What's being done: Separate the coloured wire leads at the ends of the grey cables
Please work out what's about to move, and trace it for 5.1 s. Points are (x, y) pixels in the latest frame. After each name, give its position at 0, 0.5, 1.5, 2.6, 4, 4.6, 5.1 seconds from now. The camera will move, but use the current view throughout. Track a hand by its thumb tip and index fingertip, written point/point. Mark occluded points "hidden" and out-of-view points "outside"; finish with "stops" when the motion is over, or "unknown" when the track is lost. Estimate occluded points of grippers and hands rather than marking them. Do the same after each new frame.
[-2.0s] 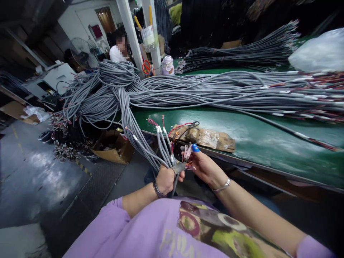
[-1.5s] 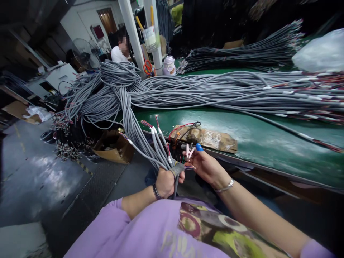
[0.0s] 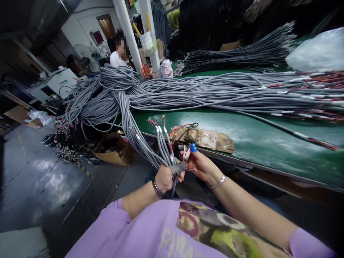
left hand: (185, 163)/(181, 169) (186, 167)/(181, 174) (183, 169)/(182, 177) (181, 165)/(179, 172) (187, 166)/(185, 174) (188, 164)/(186, 170) (185, 163)/(183, 171)
right hand: (190, 144)/(183, 150) (193, 145)/(184, 153) (187, 169)/(185, 170) (193, 153)/(189, 162) (190, 146)/(184, 152) stops

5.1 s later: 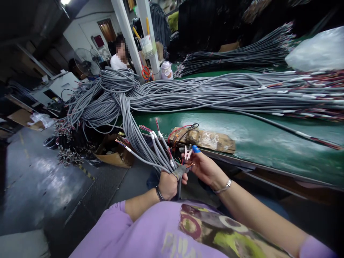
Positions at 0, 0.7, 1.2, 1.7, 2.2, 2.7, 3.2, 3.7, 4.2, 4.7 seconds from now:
left hand: (186, 164)/(184, 173) (186, 165)/(186, 174) (182, 167)/(182, 175) (180, 164)/(178, 170) (186, 162)/(183, 170) (185, 162)/(184, 171) (184, 164)/(182, 172) (190, 173)/(187, 178) (184, 164)/(185, 172) (189, 164)/(188, 170)
right hand: (191, 146)/(185, 153) (194, 146)/(185, 154) (186, 168)/(189, 171) (183, 169)/(188, 172) (193, 144)/(186, 153) (192, 145)/(186, 153) (192, 148)/(185, 155) (184, 167)/(187, 172) (195, 147)/(188, 156) (192, 146)/(184, 158)

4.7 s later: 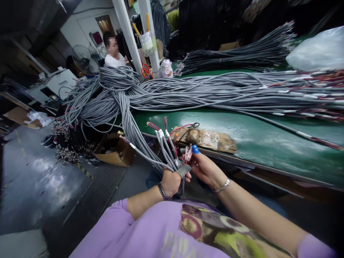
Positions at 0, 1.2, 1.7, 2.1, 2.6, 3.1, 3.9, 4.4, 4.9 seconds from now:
left hand: (190, 163)/(189, 170) (186, 162)/(186, 170) (187, 162)/(187, 172) (186, 163)/(186, 171) (188, 173)/(186, 180) (184, 170)/(184, 177) (183, 166)/(183, 174) (188, 161)/(186, 167) (188, 165)/(186, 171)

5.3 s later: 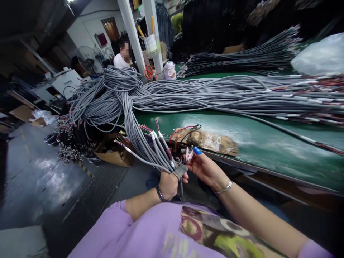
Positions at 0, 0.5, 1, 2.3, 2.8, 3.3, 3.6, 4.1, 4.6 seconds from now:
bunch of grey cables with coloured wire leads: (160, 161) (161, 162) (159, 166) (155, 169) (141, 160) (140, 169) (151, 172) (155, 167) (150, 164)
left hand: (186, 165)/(185, 172) (188, 163)/(186, 171) (184, 168)/(186, 172) (181, 178)/(184, 182) (151, 163)/(158, 173) (151, 173)/(163, 175) (174, 188)/(184, 182) (182, 183)/(182, 182) (166, 173)/(172, 174)
right hand: (194, 147)/(187, 153) (195, 147)/(187, 154) (203, 157)/(198, 163) (210, 184)/(198, 184) unknown

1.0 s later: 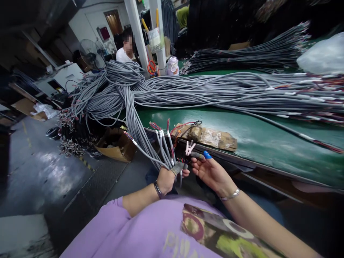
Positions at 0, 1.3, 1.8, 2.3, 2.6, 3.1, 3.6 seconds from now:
bunch of grey cables with coloured wire leads: (159, 160) (155, 161) (142, 153) (141, 161) (151, 164) (155, 160) (150, 156)
left hand: (183, 162)/(185, 166) (179, 171)/(183, 175) (151, 156)/(157, 166) (151, 166)/(162, 168) (172, 179)/(182, 175) (181, 175)/(181, 175) (165, 165)/(171, 167)
right hand: (203, 152)/(198, 157) (207, 177)/(196, 177) unknown

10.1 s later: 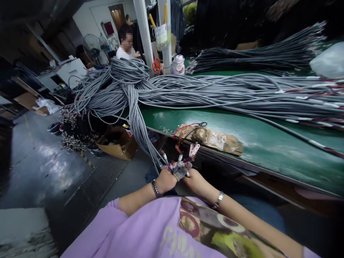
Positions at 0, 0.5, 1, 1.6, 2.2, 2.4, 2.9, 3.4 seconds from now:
left hand: (193, 172)/(193, 168) (181, 164)/(181, 167) (192, 176)/(184, 178) (182, 165)/(179, 173) (185, 165)/(180, 170) (190, 173)/(184, 177) (184, 165)/(179, 169) (189, 170)/(182, 175)
right hand: (179, 177)/(177, 177) (187, 178)/(183, 173) (182, 168)/(185, 170) (184, 166)/(188, 170) (185, 168)/(187, 170) (187, 169)/(189, 172) (187, 170)/(187, 171) (186, 167)/(186, 167)

